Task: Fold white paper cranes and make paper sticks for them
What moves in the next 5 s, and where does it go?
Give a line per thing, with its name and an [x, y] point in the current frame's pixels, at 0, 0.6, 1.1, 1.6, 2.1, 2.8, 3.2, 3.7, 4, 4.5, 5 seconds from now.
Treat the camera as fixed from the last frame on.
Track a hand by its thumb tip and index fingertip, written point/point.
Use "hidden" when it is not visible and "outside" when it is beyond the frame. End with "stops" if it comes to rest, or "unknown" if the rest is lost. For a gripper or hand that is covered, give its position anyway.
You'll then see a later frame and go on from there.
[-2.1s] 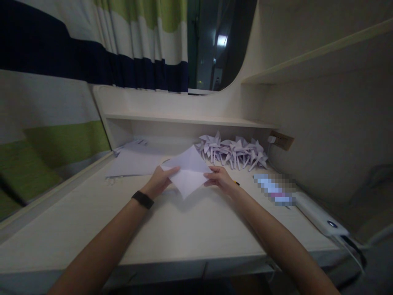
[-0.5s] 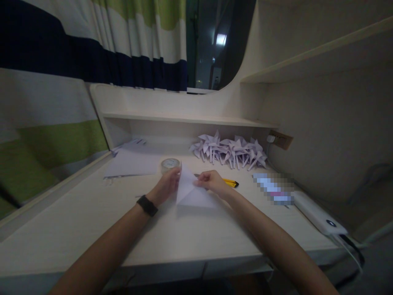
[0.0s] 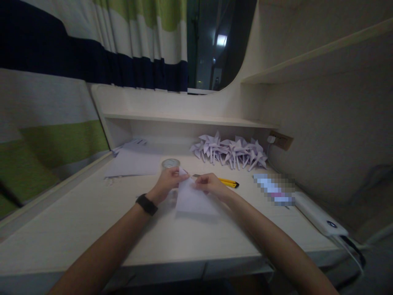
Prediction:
white square sheet of paper: [193, 197] [198, 196] [190, 189] [183, 182] [186, 184] [192, 173] [201, 177] [192, 218] [191, 216] [189, 212] [189, 202]
left hand: [190, 176]/[187, 176] [184, 172]/[182, 174] [176, 168]/[174, 170] [168, 164]/[168, 166] [173, 165]/[172, 170] [169, 162]/[169, 164] [173, 179]/[172, 177] [183, 218]/[187, 202] [187, 222]/[191, 199] [180, 210]/[183, 198] [161, 212]/[168, 187]
right hand: [192, 186]/[197, 188] [197, 184]/[202, 187] [201, 185]/[203, 188] [213, 177]/[214, 179] [195, 200]/[189, 177] [212, 174]/[204, 163] [222, 205]/[212, 198] [224, 232]/[215, 223] [225, 228]/[212, 216] [222, 211]/[213, 194] [217, 211]/[213, 204]

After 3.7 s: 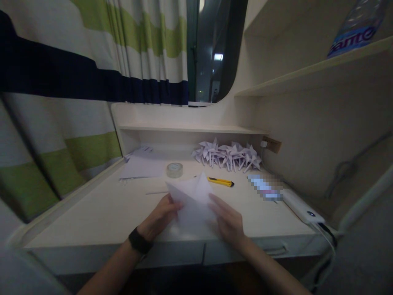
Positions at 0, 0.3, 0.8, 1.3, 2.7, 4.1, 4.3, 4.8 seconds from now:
white square sheet of paper: [193, 205] [192, 204] [190, 202] [191, 196] [192, 198] [199, 205] stops
yellow and black utility knife: [218, 181] [218, 181] [218, 181] [218, 181] [222, 193] [230, 203] stops
left hand: [185, 204]/[189, 194] [189, 207]/[192, 192] [184, 199]/[186, 191] [169, 200]/[174, 183] [193, 194]/[191, 191] [201, 207]/[206, 199] stops
right hand: [218, 216]/[209, 206] [219, 215]/[208, 203] [216, 201]/[210, 189] [213, 203]/[211, 198] [225, 196]/[221, 191] [221, 213]/[213, 206] [223, 214]/[215, 208] [223, 211]/[216, 206]

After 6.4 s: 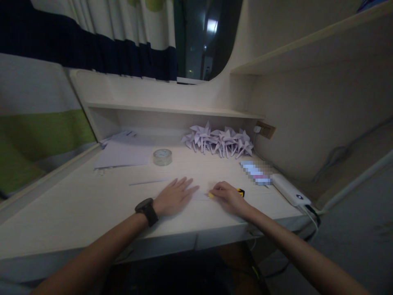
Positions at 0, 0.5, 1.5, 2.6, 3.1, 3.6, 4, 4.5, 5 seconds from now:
white square sheet of paper: [191, 195] [190, 195] hidden [187, 181] [189, 192] [190, 192] [191, 193] [190, 195] [190, 197]
yellow and black utility knife: [222, 194] [221, 193] [235, 194] [233, 191] [231, 190] [223, 193] [221, 197] [225, 198] [228, 199]
right hand: [213, 196]/[208, 195] [212, 196]/[207, 195] [231, 198]/[227, 197] [230, 196]/[225, 194] [227, 194]/[223, 193] [217, 194]/[214, 195] [214, 199]/[210, 197] [217, 199]/[211, 196] [221, 198]/[216, 193]

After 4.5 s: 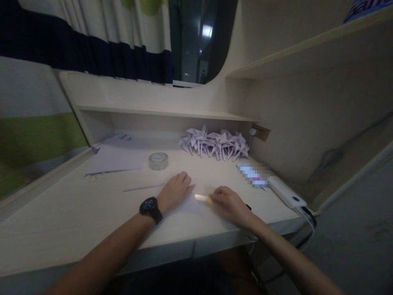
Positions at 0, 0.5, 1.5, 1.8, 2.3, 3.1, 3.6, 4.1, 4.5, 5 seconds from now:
left hand: [193, 186]/[189, 187] [191, 186]/[188, 188] [193, 197]/[197, 191] [193, 203]/[199, 193] [193, 204]/[199, 193] unknown
right hand: [215, 204]/[209, 201] [218, 202]/[214, 197] [208, 207]/[207, 208] [209, 208]/[207, 208] [207, 212]/[201, 206] [227, 180]/[225, 169] [228, 179]/[226, 171] [209, 213]/[199, 206] [206, 219]/[200, 214] [207, 219]/[200, 214]

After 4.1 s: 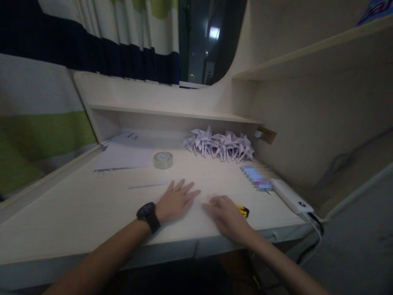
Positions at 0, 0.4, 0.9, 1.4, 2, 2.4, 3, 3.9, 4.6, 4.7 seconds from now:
white square sheet of paper: [190, 202] [190, 202] [189, 203] [189, 203] [188, 204] [188, 203] [188, 203] [181, 189] [183, 195] [182, 195]
yellow and black utility knife: [225, 208] [225, 210] [224, 210] [224, 211] [222, 206] [222, 206] [228, 208] [236, 197] [240, 197] [240, 197]
right hand: [212, 214]/[203, 206] [209, 219]/[203, 214] [210, 219]/[203, 214] [214, 213]/[208, 211] [213, 209]/[207, 208] [215, 209]/[207, 208] [223, 213]/[215, 213] [224, 192]/[219, 190] [199, 187]/[197, 194] [200, 186]/[201, 195]

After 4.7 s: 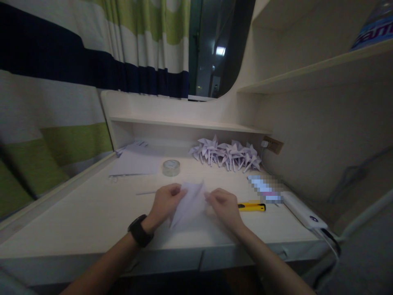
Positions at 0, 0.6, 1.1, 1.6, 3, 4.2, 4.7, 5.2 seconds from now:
yellow and black utility knife: [245, 207] [245, 207] [245, 207] [245, 207] [227, 205] [226, 207] [230, 208] [231, 210]
left hand: [186, 190]/[184, 195] [177, 197]/[177, 199] [175, 192]/[171, 199] [171, 199]/[179, 185] [193, 191]/[191, 189] [200, 205]/[204, 194] [201, 208]/[208, 200] [201, 210]/[207, 200]
right hand: [207, 195]/[207, 203] [210, 199]/[209, 186] [211, 206]/[207, 190] [212, 199]/[210, 202] [227, 208]/[220, 204] [226, 211]/[219, 205] [226, 212]/[214, 208] [221, 218]/[212, 213]

